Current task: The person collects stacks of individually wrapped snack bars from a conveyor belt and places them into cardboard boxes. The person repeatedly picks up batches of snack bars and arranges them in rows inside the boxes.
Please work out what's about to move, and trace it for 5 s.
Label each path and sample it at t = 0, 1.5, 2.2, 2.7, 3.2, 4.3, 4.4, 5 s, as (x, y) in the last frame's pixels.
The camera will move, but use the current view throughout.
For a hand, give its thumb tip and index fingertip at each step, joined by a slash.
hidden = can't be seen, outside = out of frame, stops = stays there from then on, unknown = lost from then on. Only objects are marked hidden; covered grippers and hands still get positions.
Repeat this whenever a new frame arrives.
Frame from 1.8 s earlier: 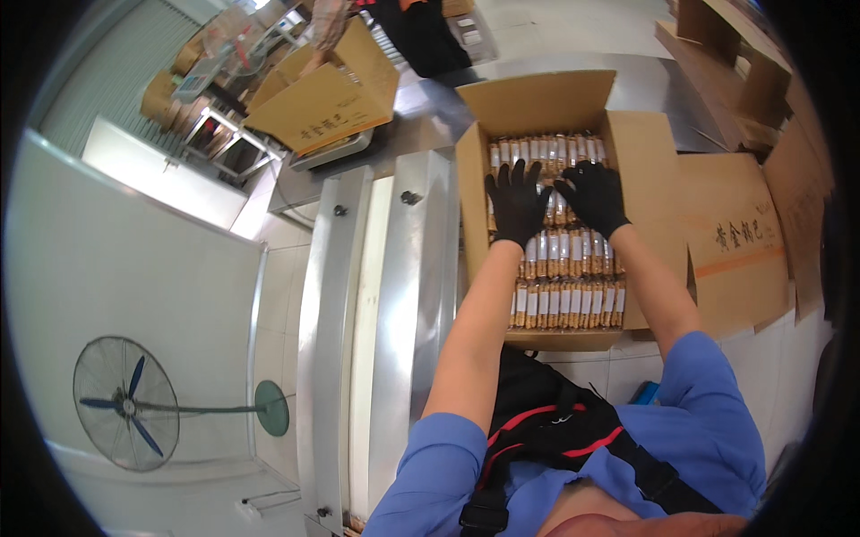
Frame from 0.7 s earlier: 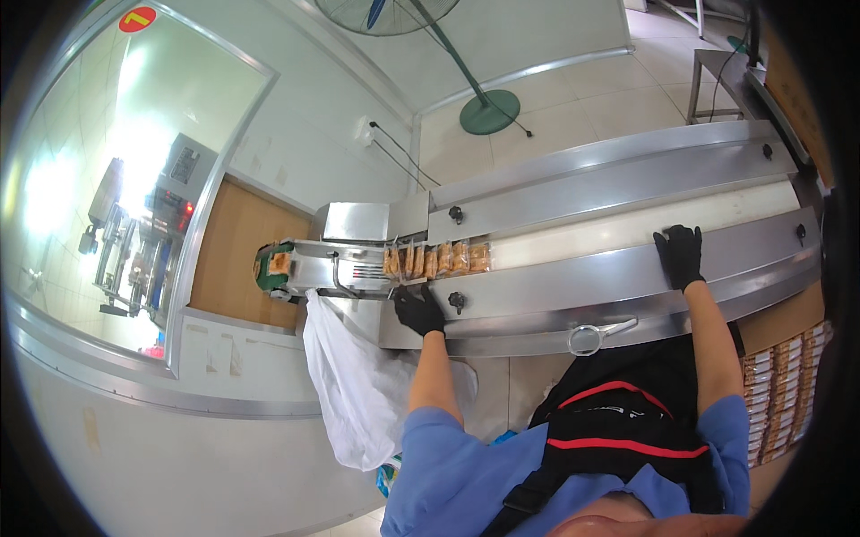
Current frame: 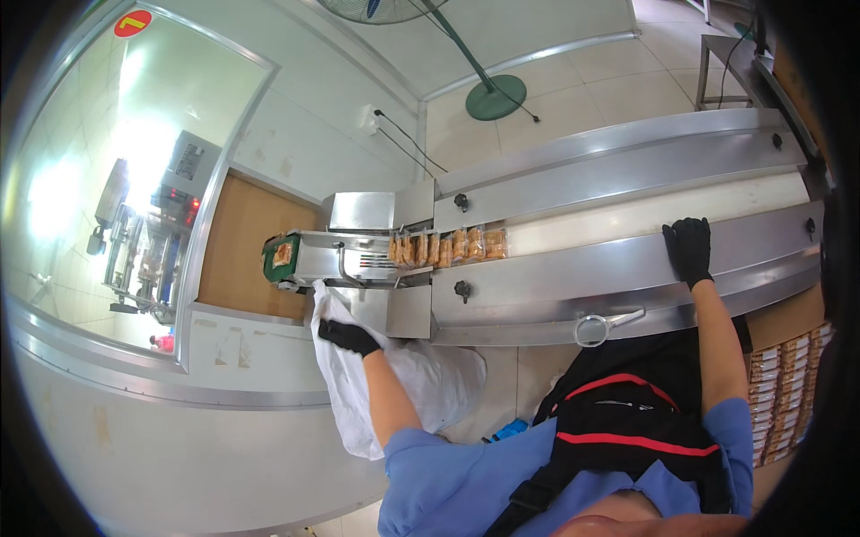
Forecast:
silver magnifying glass: (594, 329) (594, 329) (587, 330) (590, 330) (607, 319) (652, 273) stops
single wrapped snack bar: (494, 243) (515, 234) (521, 225) (525, 218) (638, 246) (656, 251) stops
left hand: (330, 321)/(326, 316) (514, 260)/(516, 243) (508, 255)/(511, 238) (524, 230)/(524, 213) (622, 245)/(621, 237) (634, 273)/(634, 246) (634, 270)/(632, 245) (641, 277)/(633, 246)
right hand: (667, 229)/(676, 232) (665, 237)/(675, 227) (606, 336)/(610, 320) (621, 331)/(624, 328) (633, 336)/(634, 331) (657, 308)/(657, 304) stops

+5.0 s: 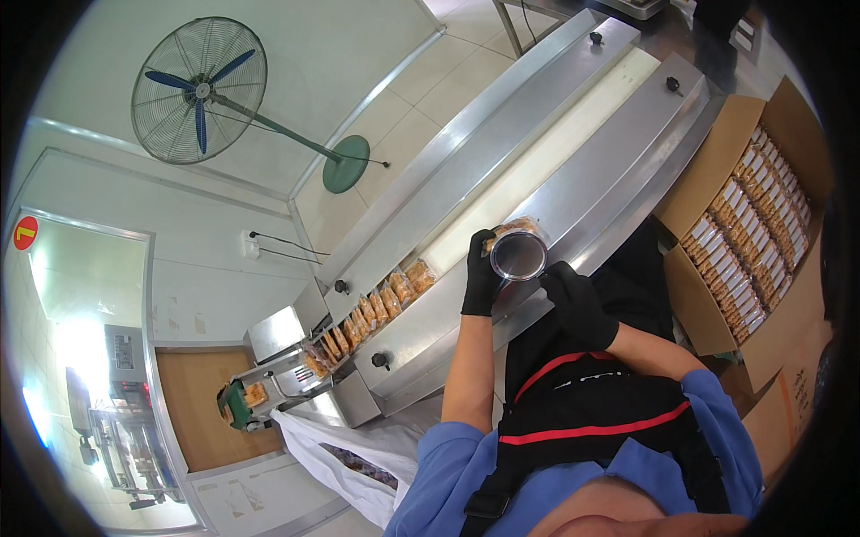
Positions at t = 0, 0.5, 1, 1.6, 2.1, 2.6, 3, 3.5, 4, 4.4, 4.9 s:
silver magnifying glass: (519, 256) (521, 256) (505, 284) (508, 327) stops
single wrapped snack bar: (516, 230) (515, 229) (506, 238) (475, 257) (519, 199) (506, 208) (499, 212) (505, 211) (502, 212) (512, 192) (438, 243)
clear snack packet: hidden hidden hidden hidden (331, 342) (316, 345) (326, 476) (365, 454) hidden hidden hidden
row of wrapped snack bars: (379, 307) (379, 307) (379, 307) (379, 307) (379, 307) (379, 307) (379, 307) (379, 307) (379, 307) (379, 307) (335, 303)
left hand: (523, 258)/(501, 235) (521, 258)/(501, 235) (498, 249)/(493, 235) (492, 265)/(451, 225) (365, 298)/(330, 281) (327, 344)/(325, 341) (325, 472)/(328, 466) (363, 447)/(373, 444) (335, 363)/(324, 355) (486, 234)/(482, 234) (393, 273)/(375, 263)
right hand: (544, 282)/(545, 277) (546, 282)/(547, 277) (542, 297)/(542, 290) (506, 280)/(502, 245) (524, 195)/(525, 179) (518, 197)/(520, 180) (514, 202)/(513, 184) (517, 200)/(516, 185) (514, 200)/(518, 183) (523, 183)/(526, 166) (444, 246)/(436, 230)

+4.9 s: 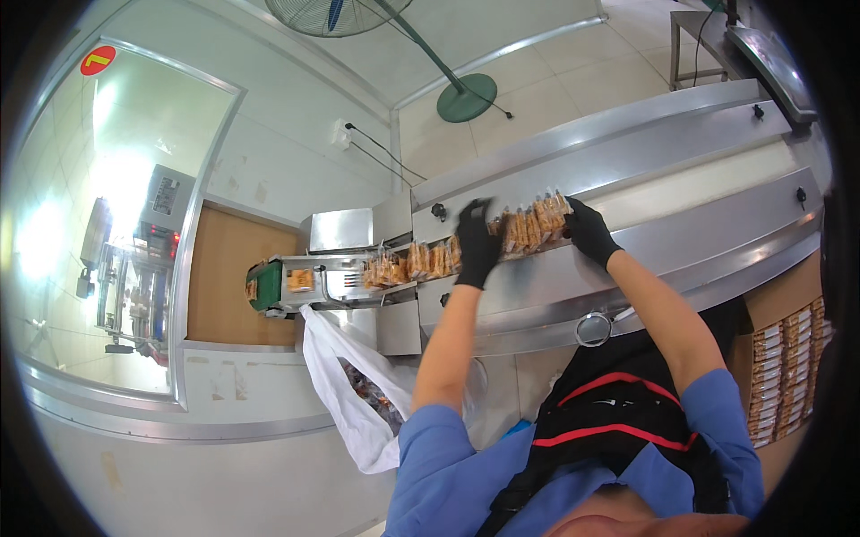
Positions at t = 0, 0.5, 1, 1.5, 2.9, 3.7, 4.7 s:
single wrapped snack bar: (562, 213) (571, 208) (597, 200) (614, 191) (672, 235) hidden hidden
row of wrapped snack bars: (519, 231) (525, 227) (548, 218) (568, 211) (616, 246) (807, 299) hidden
left hand: (509, 220)/(496, 202) (467, 234)/(453, 237) (479, 222)/(472, 205) (543, 247)/(520, 214) (590, 285)/(540, 244) (776, 294)/(776, 208) unknown
right hand: (567, 219)/(565, 200) (577, 214)/(576, 197) (611, 198)/(607, 182) (603, 208)/(622, 174) (642, 276)/(686, 219) unknown

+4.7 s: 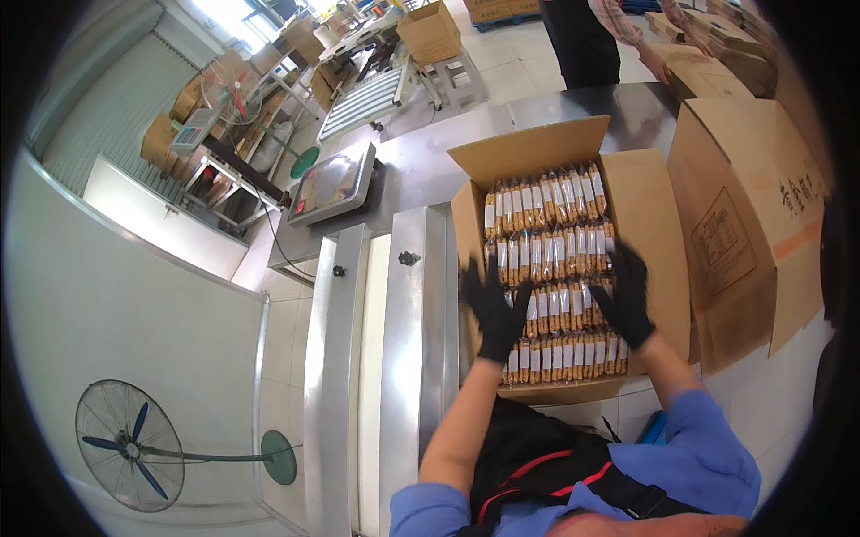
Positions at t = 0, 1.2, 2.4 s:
open cardboard box filled with snack bars: (554, 273) (492, 122) (487, 119)
row of wrapped snack bars: (544, 200) (473, 83) hidden
left hand: (526, 283)/(491, 259) (481, 302)/(466, 283) (541, 381)/(532, 370)
right hand: (593, 289)/(610, 256) (554, 130)/(549, 122) (711, 337)/(697, 339)

